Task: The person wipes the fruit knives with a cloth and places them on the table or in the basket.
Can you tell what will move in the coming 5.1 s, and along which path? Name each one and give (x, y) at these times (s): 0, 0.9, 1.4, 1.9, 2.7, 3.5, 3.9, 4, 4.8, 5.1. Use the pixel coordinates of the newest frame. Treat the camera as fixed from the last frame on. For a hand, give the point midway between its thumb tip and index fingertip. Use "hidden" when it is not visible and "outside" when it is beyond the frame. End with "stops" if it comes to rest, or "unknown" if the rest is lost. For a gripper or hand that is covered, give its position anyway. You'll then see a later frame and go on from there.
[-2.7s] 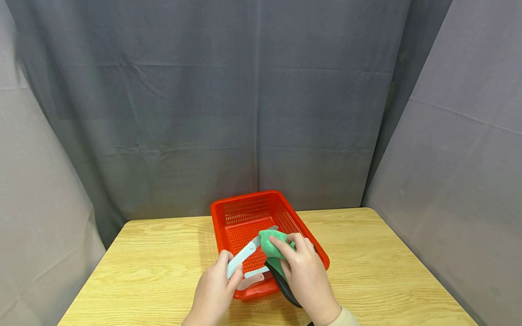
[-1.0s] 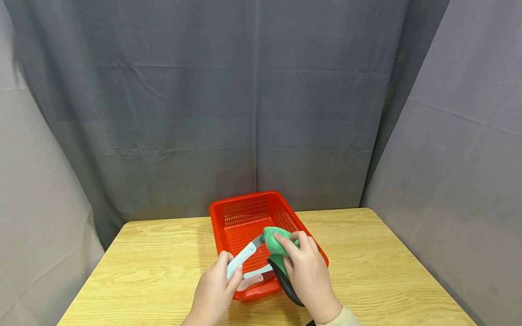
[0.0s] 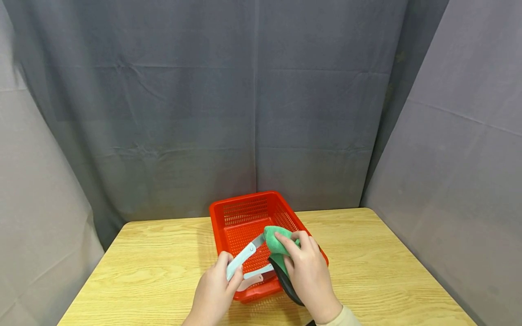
right hand: (287, 242) (284, 244) (279, 249) (286, 243) (291, 239) (286, 242) (279, 248) (279, 249) (288, 241) (294, 237)

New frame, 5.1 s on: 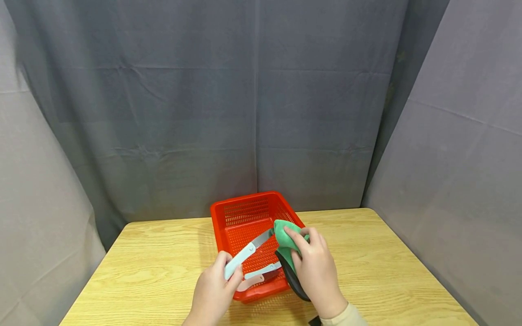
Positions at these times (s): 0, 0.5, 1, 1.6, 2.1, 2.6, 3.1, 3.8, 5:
green and black cloth: (288, 250) (287, 249) (286, 250) (284, 250) (280, 253) (276, 257) (277, 257) (284, 254) (272, 258)
right hand: (295, 237) (296, 235) (294, 235) (293, 237) (287, 242) (281, 248) (281, 248) (291, 240) (277, 250)

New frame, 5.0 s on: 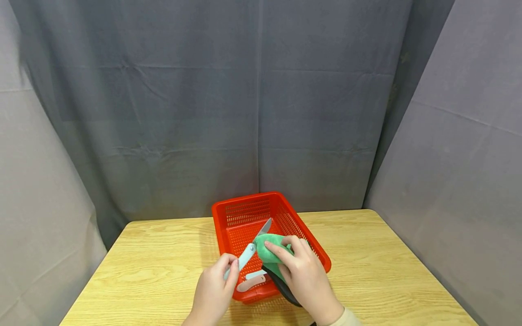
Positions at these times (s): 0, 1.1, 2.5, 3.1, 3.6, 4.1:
green and black cloth: (274, 259) (284, 253) (272, 259) (277, 257) (284, 253) (290, 250)
right hand: (279, 251) (291, 240) (278, 252) (283, 247) (291, 240) (297, 237)

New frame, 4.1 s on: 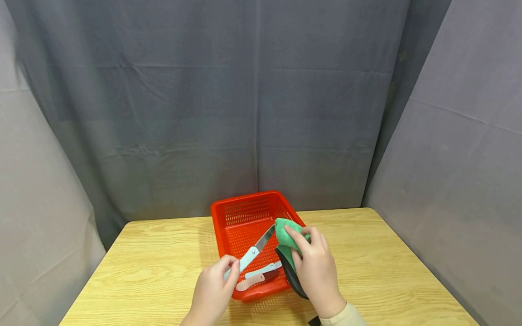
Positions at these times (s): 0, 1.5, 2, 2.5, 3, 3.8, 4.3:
fruit knife with light blue handle: (252, 253) (258, 258) (259, 259) (261, 266) (261, 270) (270, 261) (270, 261)
green and black cloth: (289, 249) (292, 247) (295, 247) (297, 250) (298, 253) (315, 249) (343, 246)
left hand: (248, 261) (254, 261) (255, 260) (260, 266) (257, 267) (238, 257) (223, 258)
right hand: (295, 236) (301, 233) (303, 234) (305, 237) (306, 239) (323, 234) (347, 229)

